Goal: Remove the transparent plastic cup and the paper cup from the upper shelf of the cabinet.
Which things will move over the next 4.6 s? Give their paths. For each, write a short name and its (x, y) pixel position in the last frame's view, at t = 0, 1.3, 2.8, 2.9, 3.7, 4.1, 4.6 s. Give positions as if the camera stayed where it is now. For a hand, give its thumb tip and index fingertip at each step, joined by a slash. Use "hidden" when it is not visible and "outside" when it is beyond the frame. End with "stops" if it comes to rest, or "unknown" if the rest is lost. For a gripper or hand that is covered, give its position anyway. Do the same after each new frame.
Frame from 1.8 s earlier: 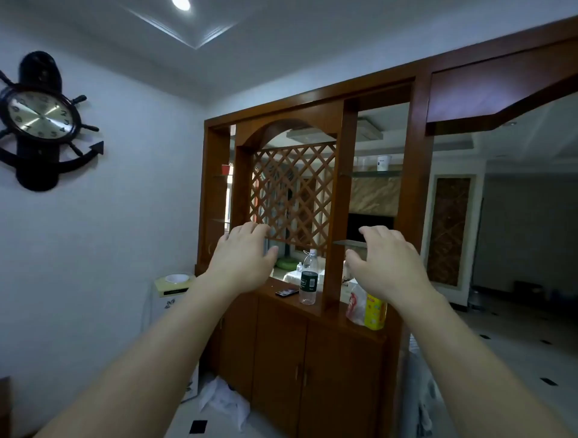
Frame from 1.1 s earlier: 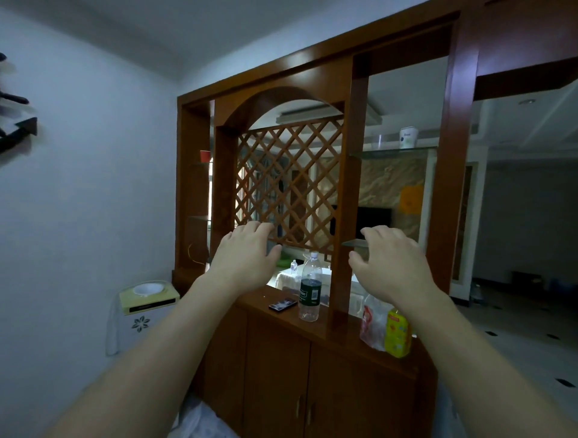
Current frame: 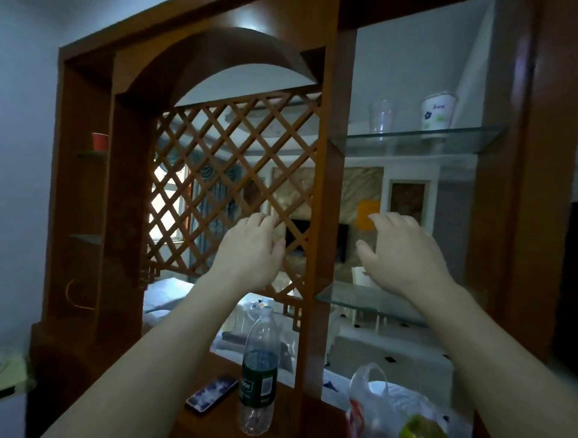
transparent plastic cup: (382, 117) (382, 117) (343, 108) (325, 107) (69, 148) outside hidden
white floral paper cup: (438, 113) (438, 113) (398, 111) (380, 114) (160, 164) (33, 210) outside
left hand: (284, 236)/(278, 215) (390, 107)/(376, 81) (351, 107)/(329, 69) (335, 108)/(312, 67) (89, 150)/(37, 95) outside unknown
right hand: (358, 237)/(369, 218) (421, 105)/(439, 79) (386, 109)/(412, 74) (368, 111)/(393, 75) (144, 158)/(178, 127) (13, 208)/(48, 172) outside

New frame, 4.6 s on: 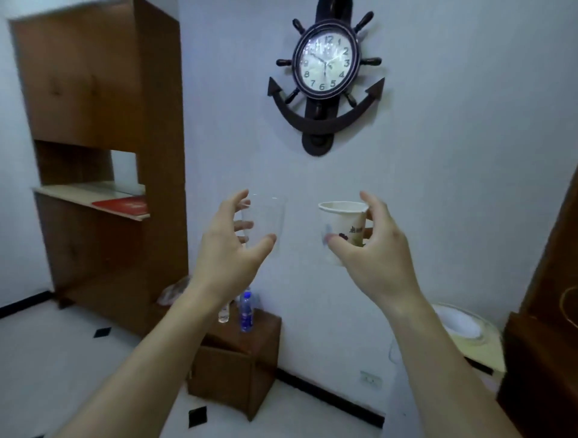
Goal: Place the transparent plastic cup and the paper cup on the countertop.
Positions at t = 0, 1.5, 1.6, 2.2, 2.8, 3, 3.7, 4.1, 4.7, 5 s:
transparent plastic cup: (264, 226) (54, 186) (44, 182) (52, 174) (43, 168) (39, 168) (70, 169) (85, 175) (97, 188) (98, 188)
white floral paper cup: (343, 230) (100, 187) (89, 185) (88, 178) (74, 172) (68, 171) (90, 174) (103, 182) (108, 191) (108, 191)
left hand: (275, 233)/(247, 187) (64, 189)/(42, 170) (55, 185)/(33, 166) (60, 176)/(45, 162) (50, 171)/(36, 158) (45, 172)/(33, 159) (74, 172)/(67, 162) (88, 178)/(85, 169) (97, 190)/(99, 183) (97, 192)/(99, 184)
right hand: (329, 232)/(360, 189) (90, 188)/(105, 170) (79, 185)/(94, 168) (81, 178)/(93, 165) (68, 172)/(79, 161) (62, 171)/(74, 161) (84, 175)/(96, 168) (97, 182)/(105, 179) (100, 191)/(114, 187) (99, 191)/(114, 187)

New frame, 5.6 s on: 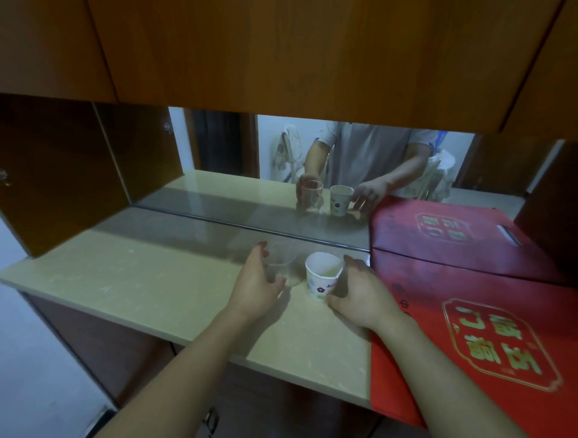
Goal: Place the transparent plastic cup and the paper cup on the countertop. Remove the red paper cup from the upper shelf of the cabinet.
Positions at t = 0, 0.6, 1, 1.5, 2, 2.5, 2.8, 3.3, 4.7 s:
left hand: (285, 278)/(265, 244) (267, 284)/(252, 260) (262, 291)/(247, 277) (253, 363)/(238, 323) outside unknown
right hand: (329, 296)/(344, 261) (342, 291)/(347, 277) (343, 297)/(346, 279) (383, 363)/(385, 335) outside unknown

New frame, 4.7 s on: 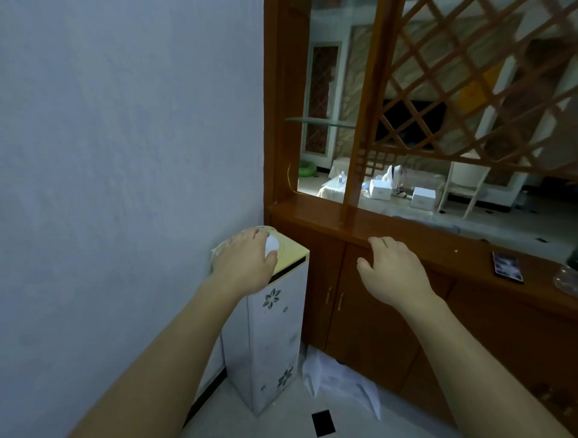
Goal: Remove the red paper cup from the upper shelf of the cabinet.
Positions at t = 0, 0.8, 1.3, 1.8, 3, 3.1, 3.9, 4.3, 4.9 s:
red paper cup: outside outside outside outside outside outside (337, 25) (306, 62) (263, 137)
left hand: (273, 249)/(267, 233) (335, 101)/(330, 85) (343, 20)/outside outside outside outside (347, 32)/outside (319, 71)/(299, 32) (280, 145)/(247, 106)
right hand: (360, 255)/(370, 238) (383, 104)/(390, 91) (389, 21)/(398, 0) outside outside outside (365, 43)/(366, 29) (338, 73)/(335, 62) (306, 148)/(296, 137)

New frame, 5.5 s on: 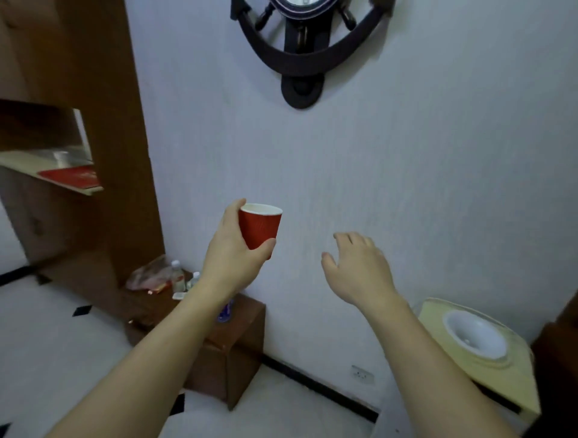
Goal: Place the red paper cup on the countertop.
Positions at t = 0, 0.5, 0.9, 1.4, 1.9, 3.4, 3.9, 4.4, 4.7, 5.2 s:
red paper cup: (259, 228) (20, 240) outside outside outside outside outside (25, 150) (40, 150) (46, 153)
left hand: (273, 241)/(244, 199) (44, 248)/outside outside outside outside outside outside (26, 154)/(22, 144) (39, 154)/(35, 144) (45, 156)/(43, 148)
right hand: (327, 251)/(337, 238) (112, 252)/(135, 239) (12, 242)/(38, 231) outside/(4, 188) outside outside (18, 156)/(30, 156) (33, 163)/(43, 166) stops

